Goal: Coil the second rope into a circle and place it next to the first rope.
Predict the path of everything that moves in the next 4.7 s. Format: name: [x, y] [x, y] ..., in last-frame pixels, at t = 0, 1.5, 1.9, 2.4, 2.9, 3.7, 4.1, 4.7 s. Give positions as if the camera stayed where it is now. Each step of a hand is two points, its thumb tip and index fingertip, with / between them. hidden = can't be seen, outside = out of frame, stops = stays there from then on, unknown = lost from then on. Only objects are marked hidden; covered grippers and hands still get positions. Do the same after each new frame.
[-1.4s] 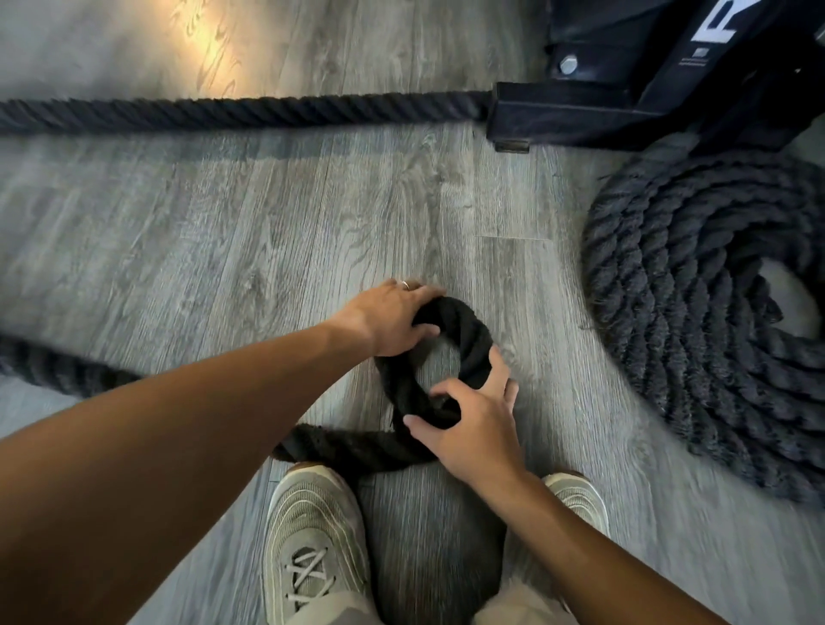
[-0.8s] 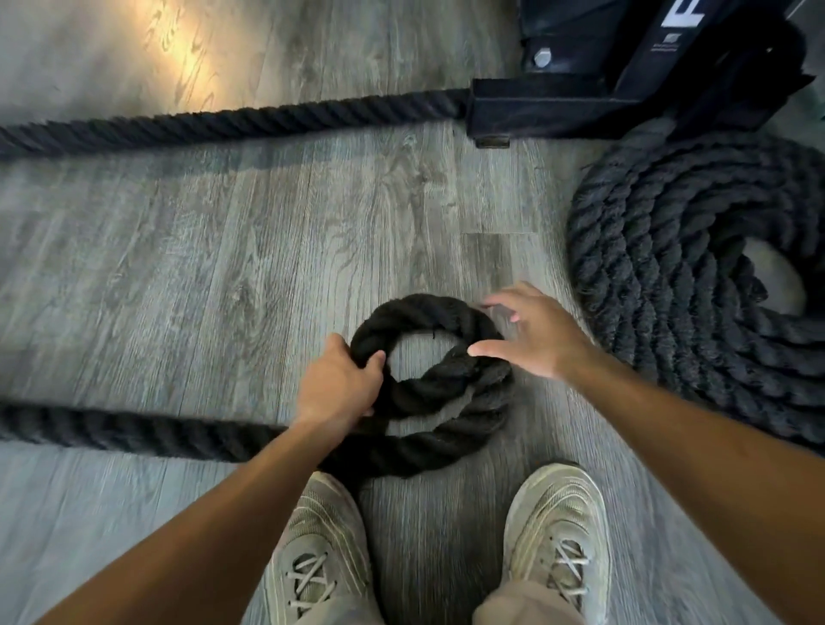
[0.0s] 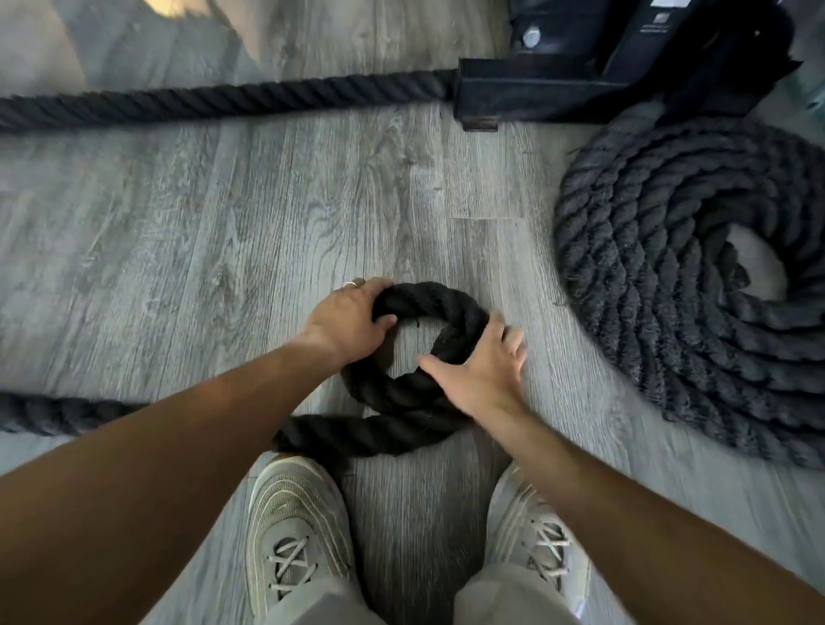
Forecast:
thick black battle rope: [415, 371] [407, 376] [408, 369] [400, 368] [407, 353] [417, 351] [423, 372] [395, 348]
left hand: [395, 314]/[387, 277] [399, 321]/[378, 266] [377, 342]/[317, 309] [400, 325]/[388, 258] [375, 317]/[313, 287] [386, 313]/[345, 242] [395, 308]/[369, 262] [384, 300]/[349, 232]
right hand: [415, 357]/[488, 311] [422, 365]/[484, 325] [414, 336]/[421, 258] [420, 362]/[492, 318] [420, 339]/[481, 269] [434, 318]/[418, 223] [436, 348]/[473, 261] [425, 319]/[438, 237]

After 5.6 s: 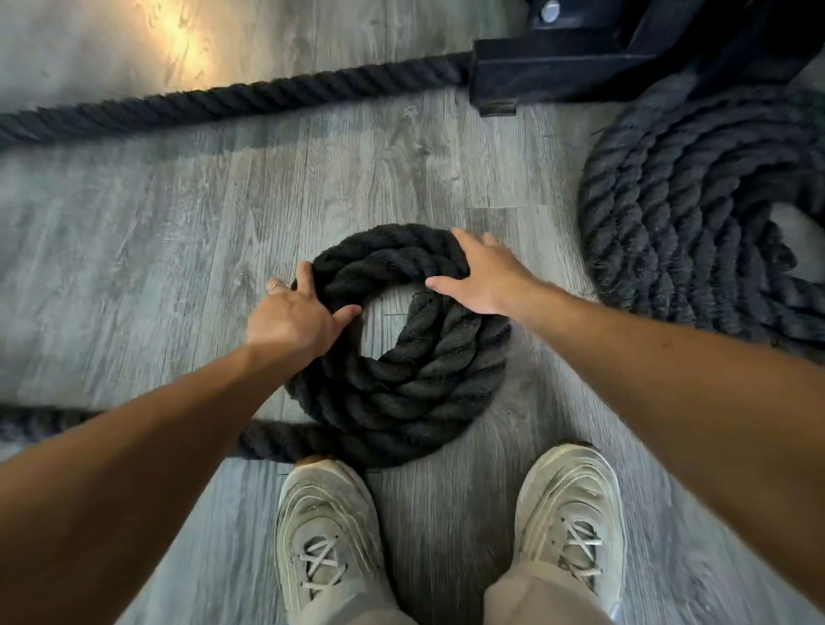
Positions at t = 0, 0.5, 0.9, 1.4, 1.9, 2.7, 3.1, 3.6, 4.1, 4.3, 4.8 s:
thick black battle rope: [400, 341] [398, 337] [444, 328] [450, 325] [432, 343] [418, 321] [423, 317] [406, 316] [409, 314] [407, 311] [405, 301]
left hand: [358, 302]/[299, 257] [357, 299]/[296, 269] [413, 327]/[322, 298] [412, 296]/[383, 235] [397, 347]/[348, 329] [357, 336]/[344, 347] [317, 280]/[296, 275] [330, 350]/[314, 368] [309, 298]/[289, 287] [306, 305]/[286, 277] [343, 344]/[321, 339]
right hand: [429, 275]/[463, 228] [436, 335]/[509, 300] [485, 287]/[541, 250] [457, 333]/[536, 295] [455, 315]/[473, 243] [488, 271]/[519, 244] [525, 343]/[550, 336] [515, 277]/[520, 277] [479, 377]/[527, 358] [484, 362]/[521, 338] [511, 302]/[532, 277]

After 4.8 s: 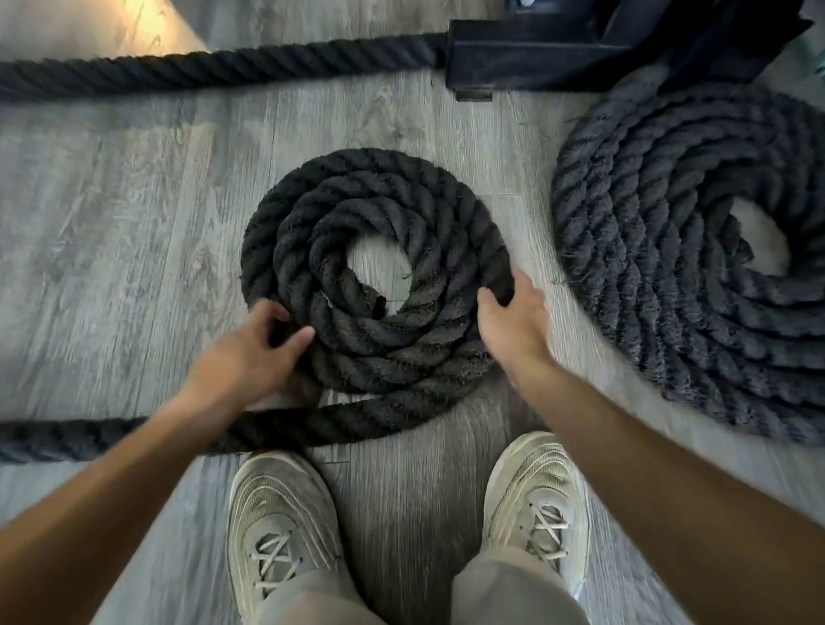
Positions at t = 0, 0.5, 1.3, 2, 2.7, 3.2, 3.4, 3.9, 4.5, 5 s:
thick black battle rope: [376, 286] [374, 276] [383, 263] [368, 260] [377, 269] [379, 265] [380, 265] [370, 276] [369, 271] [365, 278]
left hand: [310, 331]/[287, 325] [278, 284]/[269, 251] [270, 266]/[233, 237] [245, 272]/[208, 287] [331, 343]/[278, 322] [257, 262]/[209, 228] [270, 287]/[241, 237] [294, 323]/[218, 292] [260, 295]/[207, 252] [280, 305]/[200, 295]
right hand: [483, 289]/[505, 264] [454, 339]/[480, 314] [432, 364]/[486, 354] [445, 330]/[493, 313] [506, 282]/[520, 273] [431, 369]/[496, 356] [445, 357]/[508, 336] [490, 300]/[525, 272] [462, 345]/[512, 302] [476, 326]/[524, 295]

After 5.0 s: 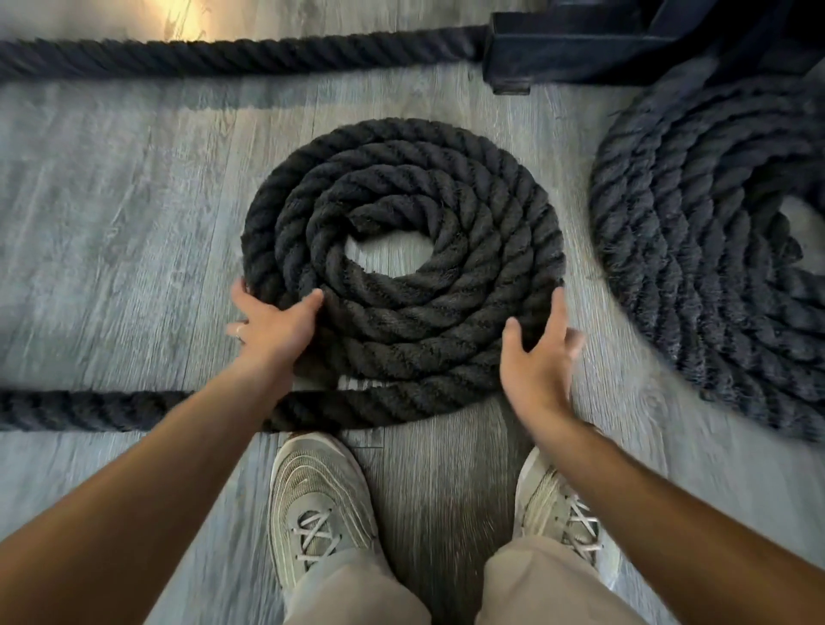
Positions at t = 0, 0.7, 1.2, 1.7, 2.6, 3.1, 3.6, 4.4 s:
thick black battle rope: [402, 268] [407, 268] [408, 262] [393, 262] [406, 255] stops
left hand: [320, 293]/[243, 281] [348, 342]/[269, 310] [279, 282]/[257, 239] [314, 334]/[282, 318] [349, 333]/[324, 318] [282, 272]/[251, 233] [354, 336]/[308, 314] [301, 290]/[245, 265]
right hand: [511, 318]/[560, 289] [541, 272]/[570, 240] [478, 355]/[542, 318] [521, 277]/[552, 229] [539, 255]/[567, 225] [478, 352]/[545, 338] [554, 263]/[585, 245] [504, 336]/[543, 335]

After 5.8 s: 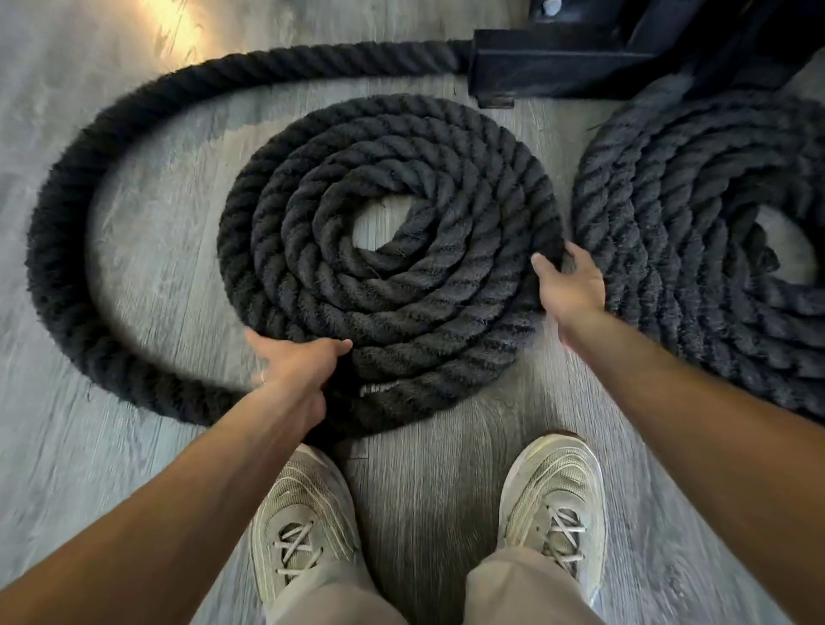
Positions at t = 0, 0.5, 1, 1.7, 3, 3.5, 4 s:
thick black battle rope: [384, 255] [382, 252] [394, 235] [392, 231] [393, 228] [390, 219] [389, 217]
left hand: [347, 334]/[259, 325] [262, 283]/[216, 243] [331, 300]/[276, 292] [328, 305]/[271, 255] [323, 308]/[288, 291] [361, 349]/[295, 298] [366, 341]/[292, 292]
right hand: [537, 251]/[567, 244] [482, 332]/[539, 314] [534, 256]/[573, 237] [525, 287]/[574, 261] [544, 283]/[588, 266] [546, 268]/[587, 248] [544, 265]/[590, 244]

